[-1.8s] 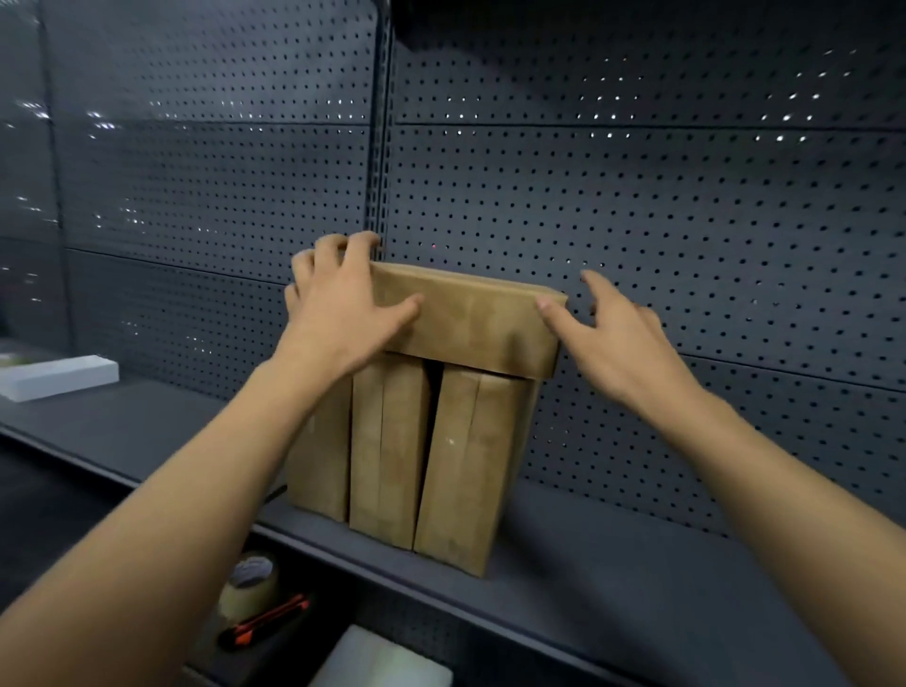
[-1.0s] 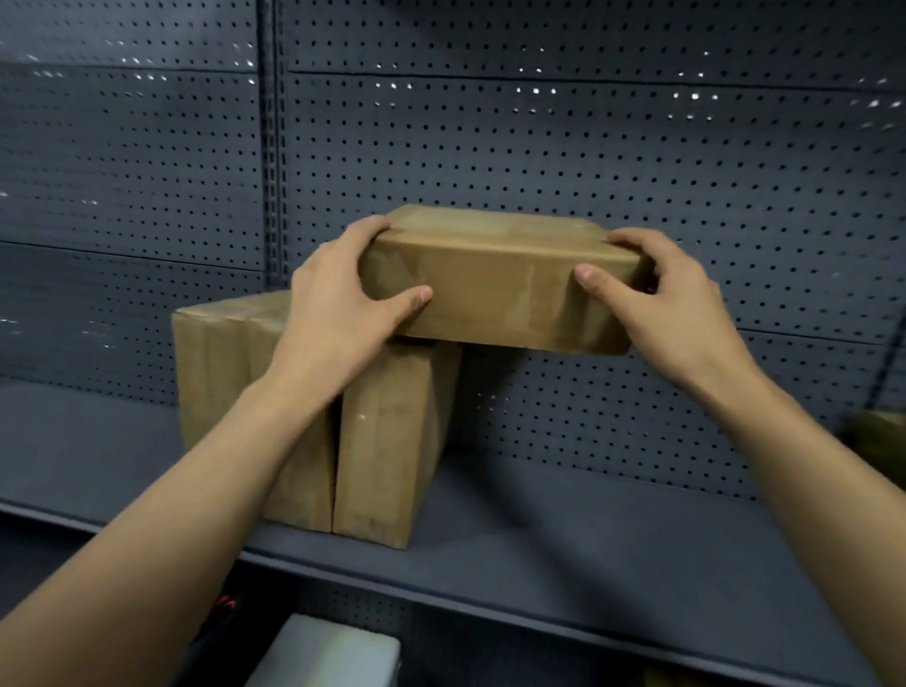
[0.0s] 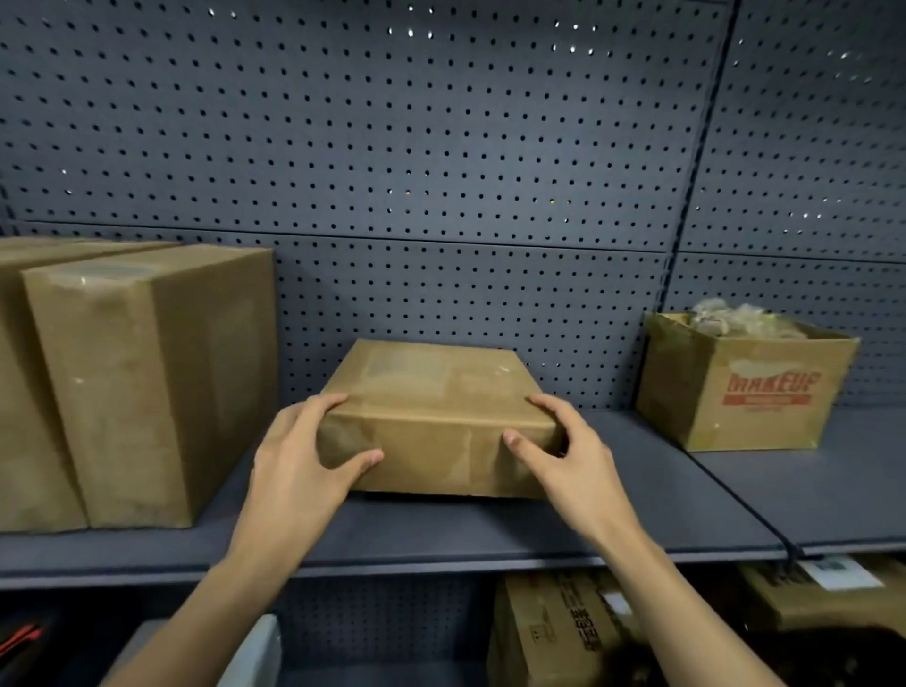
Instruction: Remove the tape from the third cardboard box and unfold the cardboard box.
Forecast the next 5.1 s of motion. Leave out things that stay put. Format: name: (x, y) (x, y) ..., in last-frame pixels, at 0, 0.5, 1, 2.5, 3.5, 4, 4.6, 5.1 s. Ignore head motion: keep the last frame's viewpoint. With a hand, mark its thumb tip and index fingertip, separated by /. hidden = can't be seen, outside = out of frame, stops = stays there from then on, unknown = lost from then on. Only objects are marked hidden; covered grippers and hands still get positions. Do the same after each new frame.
flat brown cardboard box: (436, 416) (433, 434) (435, 433) (442, 441) (443, 441) (445, 439) (443, 439) (429, 449)
clear packing tape: hidden hidden hidden hidden hidden hidden (545, 486) (541, 509)
left hand: (382, 453)/(352, 395) (389, 467)/(348, 443) (438, 435)/(419, 420) (428, 421)/(412, 406) (430, 419)/(415, 402) (427, 419)/(415, 403) (425, 421)/(413, 411) (404, 429)/(401, 411)
right hand: (509, 430)/(527, 392) (500, 469)/(522, 414) (496, 485)/(521, 421) (508, 485)/(526, 426) (531, 475)/(536, 427) (542, 479)/(563, 415) (541, 479)/(546, 497) (553, 513)/(562, 526)

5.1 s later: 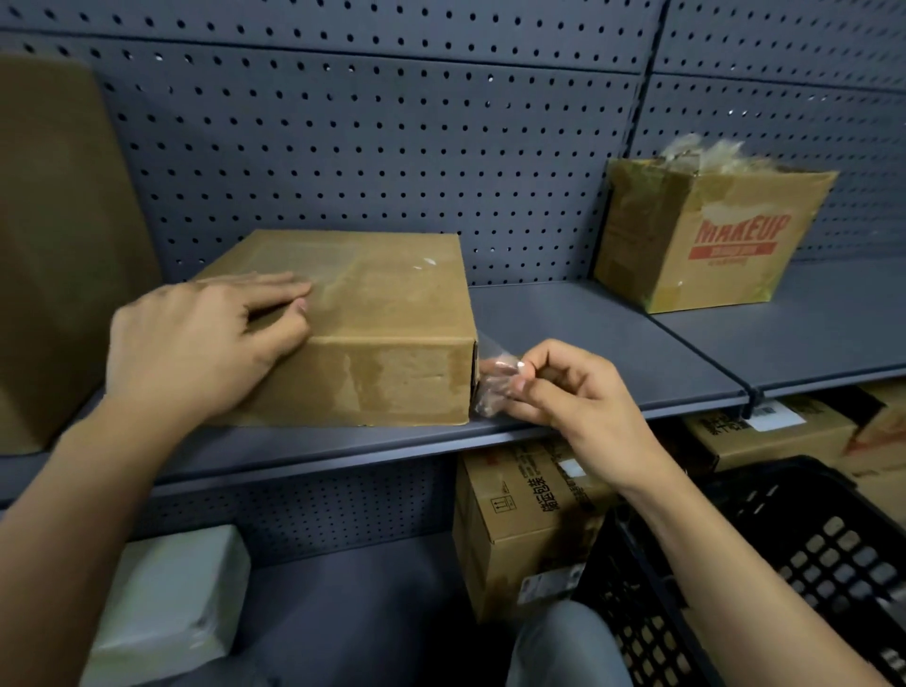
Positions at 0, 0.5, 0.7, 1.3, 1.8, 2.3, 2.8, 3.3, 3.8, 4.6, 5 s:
flat brown cardboard box: (354, 323) (284, 331) (283, 334) (281, 335) (319, 342) (322, 343) (323, 342) (328, 345) (331, 346) (348, 341) (370, 328)
clear packing tape: (497, 380) (442, 413) (441, 407) (469, 369) (530, 325) (481, 379) (468, 378) (534, 329) (502, 335) (516, 344) (542, 330)
left hand: (313, 295)/(315, 281) (468, 362)/(407, 286) (445, 366)/(408, 283) (439, 369)/(411, 286) (411, 414)/(427, 315) (413, 409)/(427, 314) (411, 414)/(426, 312) (392, 430)/(417, 327) (390, 426)/(415, 327) (334, 422)/(390, 337) (340, 405)/(397, 324)
right hand: (511, 383)/(522, 395) (455, 405)/(456, 395) (461, 397)/(463, 392) (480, 352)/(481, 351) (587, 301)/(570, 301) (501, 363)/(482, 363) (473, 374)/(465, 361) (561, 307)/(563, 311) (512, 325)/(505, 307) (505, 348)/(498, 340) (549, 329)/(540, 328)

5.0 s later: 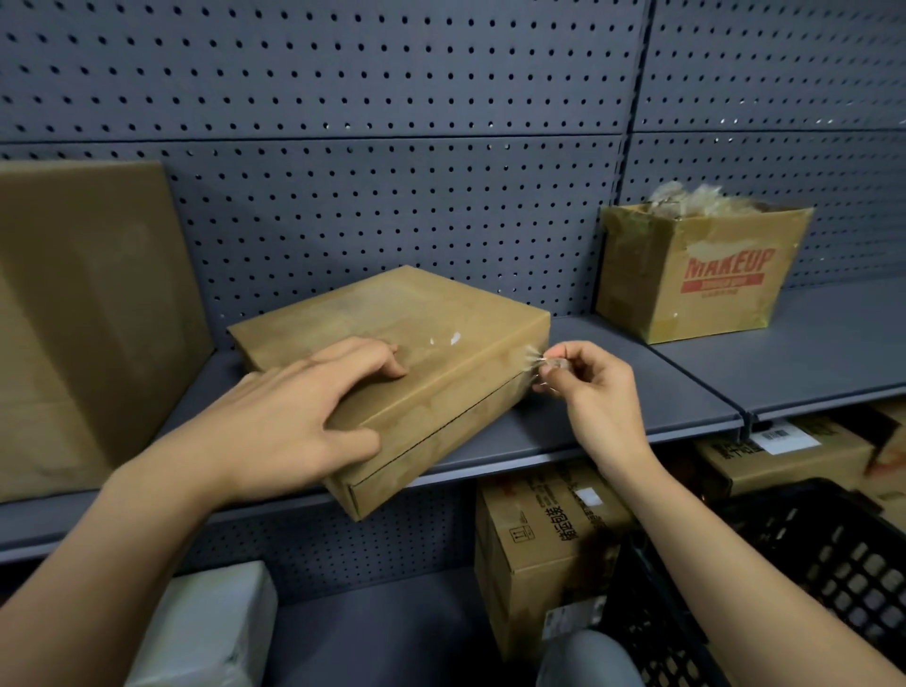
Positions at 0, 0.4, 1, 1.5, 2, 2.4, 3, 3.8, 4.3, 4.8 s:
flat brown cardboard box: (394, 373) (383, 379) (374, 376) (359, 375) (361, 373) (365, 371) (352, 372) (352, 369) (342, 371) (338, 373)
clear packing tape: (544, 365) (522, 388) (507, 393) (537, 374) (522, 377) (533, 379) (509, 398) (501, 404) (548, 376) (499, 378)
left hand: (372, 437)/(416, 367) (448, 397)/(433, 343) (451, 383)/(438, 319) (425, 386)/(424, 327) (423, 382)/(422, 326) (423, 384)/(425, 325) (401, 407)/(412, 347) (453, 375)/(402, 359) (423, 380)/(389, 366) (385, 392)/(374, 363)
right hand: (550, 364)/(542, 363) (507, 400)/(508, 382) (516, 391)/(506, 390) (551, 365)/(530, 348) (494, 380)/(503, 379) (511, 376)/(502, 345) (511, 374)/(488, 385) (501, 373)/(496, 387) (550, 339)/(532, 350) (463, 382)/(465, 365)

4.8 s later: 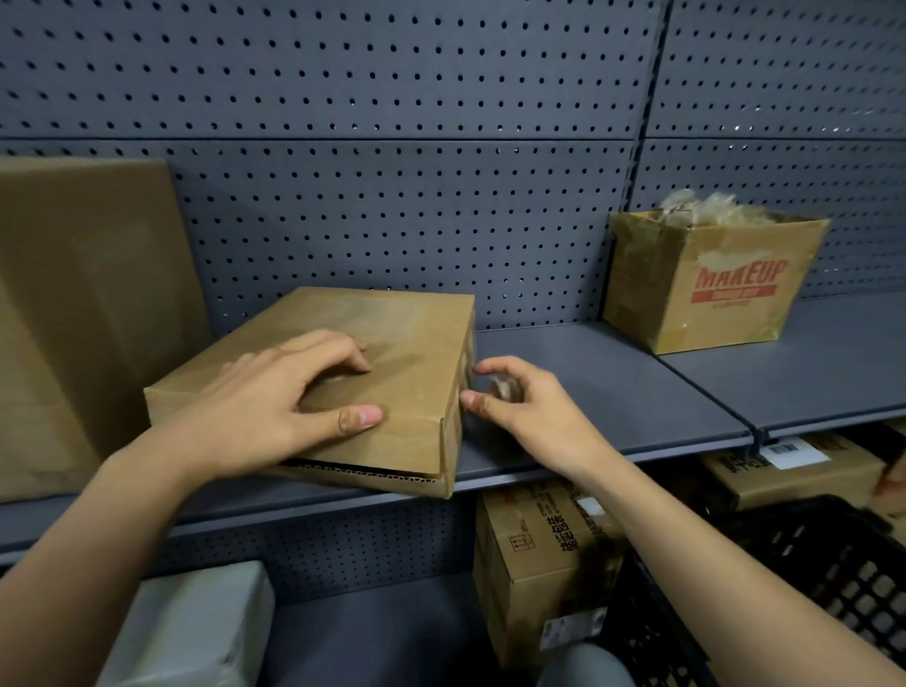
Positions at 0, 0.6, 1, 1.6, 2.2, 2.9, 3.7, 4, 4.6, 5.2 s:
flat brown cardboard box: (337, 382) (328, 385) (343, 391) (350, 389) (359, 387) (366, 386) (355, 379) (351, 378) stops
clear packing tape: (503, 388) (510, 377) (534, 363) (516, 379) (525, 386) (531, 392) (530, 393) (530, 398) (502, 383) (505, 386)
left hand: (385, 404)/(375, 371) (434, 419)/(415, 339) (354, 454)/(410, 368) (407, 423)/(402, 327) (398, 431)/(406, 333) (393, 437)/(404, 334) (424, 424)/(379, 353) stops
right hand: (466, 392)/(468, 374) (474, 380)/(477, 356) (490, 381)/(513, 314) (469, 387)/(497, 332) (480, 392)/(502, 347) (504, 392)/(505, 347) (496, 396)/(501, 351) (490, 398)/(501, 363) (431, 399)/(489, 353) (465, 392)/(489, 361)

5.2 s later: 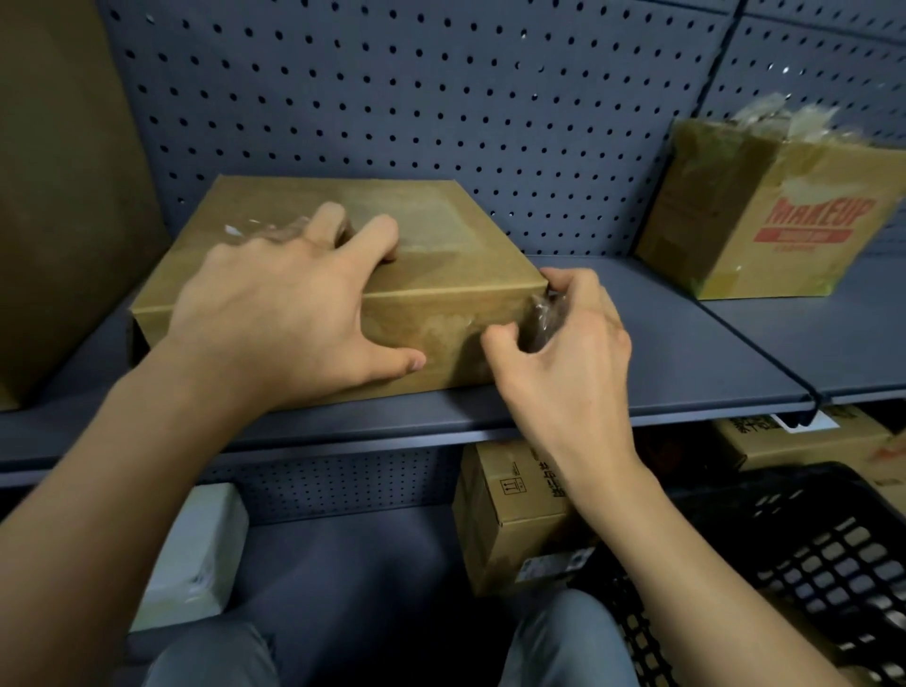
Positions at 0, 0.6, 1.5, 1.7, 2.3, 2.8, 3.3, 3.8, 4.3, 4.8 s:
flat brown cardboard box: (343, 286) (342, 281) (341, 283) (342, 284) (342, 283) (341, 281) (314, 280) stops
clear packing tape: (546, 317) (520, 336) (564, 343) (567, 338) (583, 335) (553, 330) (520, 342) (525, 332) (527, 320) (535, 336)
left hand: (436, 358)/(385, 257) (435, 353)/(384, 255) (430, 354)/(385, 255) (430, 352)/(385, 256) (428, 353)/(393, 255) (416, 357)/(387, 257) (495, 387)/(447, 244) (500, 394)/(424, 299) (498, 396)/(434, 295) (503, 362)/(430, 293)
right hand: (495, 320)/(528, 283) (471, 323)/(483, 325) (583, 331)/(583, 344) (575, 318)/(587, 332) (622, 319)/(634, 320) (553, 292)/(555, 269) (521, 320)/(504, 315) (507, 310)/(506, 324) (515, 281)/(513, 293) (530, 282)/(519, 296)

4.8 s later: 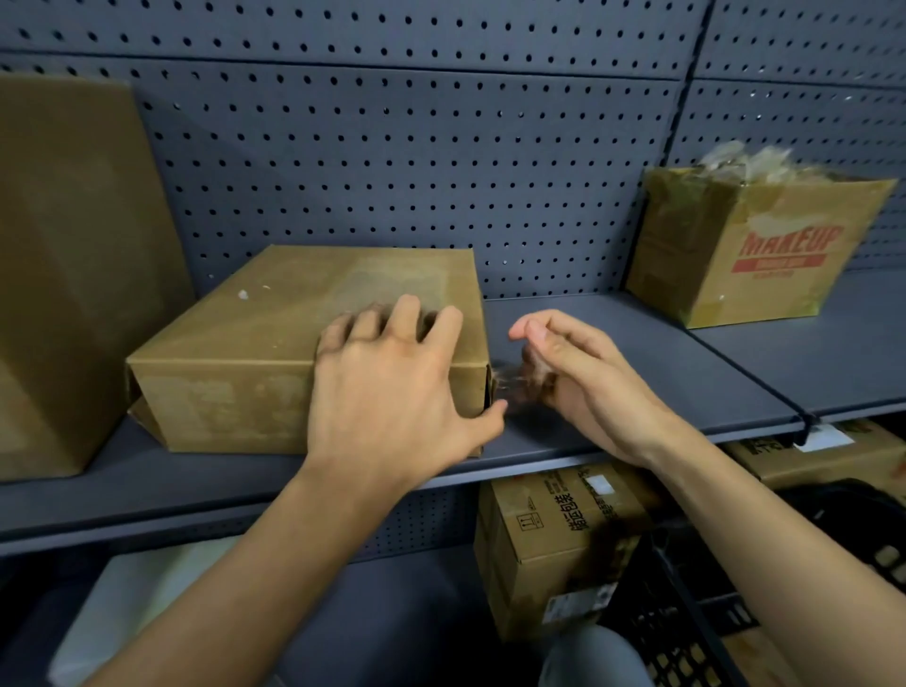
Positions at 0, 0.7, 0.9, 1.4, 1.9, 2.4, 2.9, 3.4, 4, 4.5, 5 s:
flat brown cardboard box: (331, 347) (322, 354) (321, 356) (323, 360) (324, 361) (330, 375) (316, 381) (379, 369) (381, 360) (371, 356) (366, 351)
clear packing tape: (524, 381) (574, 351) (552, 348) (522, 352) (519, 352) (578, 348) (554, 345) (566, 387) (559, 380) (562, 384) (553, 386)
left hand: (498, 405)/(429, 348) (470, 426)/(408, 360) (468, 432)/(408, 365) (464, 447)/(405, 371) (464, 451)/(406, 373) (428, 484)/(386, 382) (414, 522)/(374, 380) (327, 493)/(352, 361) (439, 406)/(403, 310) (403, 395)/(381, 296) (404, 392)/(389, 291)
right hand: (514, 335)/(508, 345) (565, 341)/(550, 337) (540, 333)/(535, 329) (532, 322)/(487, 317) (492, 361)/(498, 318) (575, 336)/(561, 342) (526, 336)/(546, 348) (570, 337)/(573, 342) (531, 342)/(534, 361) (567, 328)/(573, 359) (504, 385)/(526, 353)

